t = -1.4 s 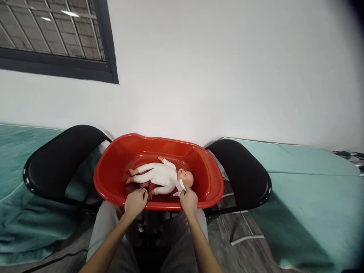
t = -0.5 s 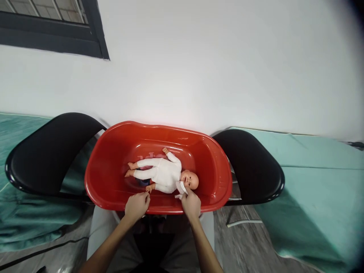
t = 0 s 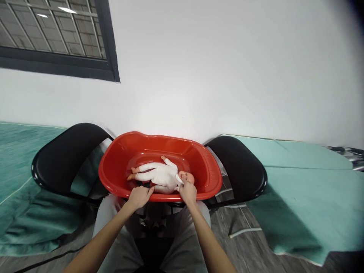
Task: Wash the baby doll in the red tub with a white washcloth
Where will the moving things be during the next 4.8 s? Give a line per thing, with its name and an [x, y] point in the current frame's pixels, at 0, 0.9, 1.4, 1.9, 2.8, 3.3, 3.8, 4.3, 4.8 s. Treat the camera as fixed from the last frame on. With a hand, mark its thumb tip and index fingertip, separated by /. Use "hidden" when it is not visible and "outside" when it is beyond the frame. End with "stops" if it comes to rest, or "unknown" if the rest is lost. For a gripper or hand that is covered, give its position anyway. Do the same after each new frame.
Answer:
right hand: [183, 185]/[181, 177] [180, 188]/[179, 182] stops

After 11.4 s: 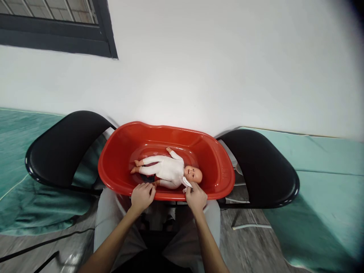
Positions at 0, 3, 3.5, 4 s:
white washcloth: [187, 183] hidden [147, 164] [184, 184]
left hand: [153, 186]/[152, 191] [156, 186]/[155, 186] [153, 185]/[153, 189] [156, 186]/[158, 186]

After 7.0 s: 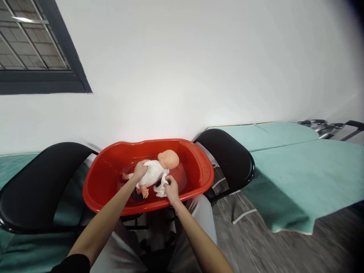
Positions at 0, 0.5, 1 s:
baby doll with white body: hidden [170, 173] [197, 172]
white washcloth: [162, 187] [176, 180] hidden
right hand: [165, 185]/[164, 180] [181, 171]/[175, 168] [212, 174]/[208, 171]

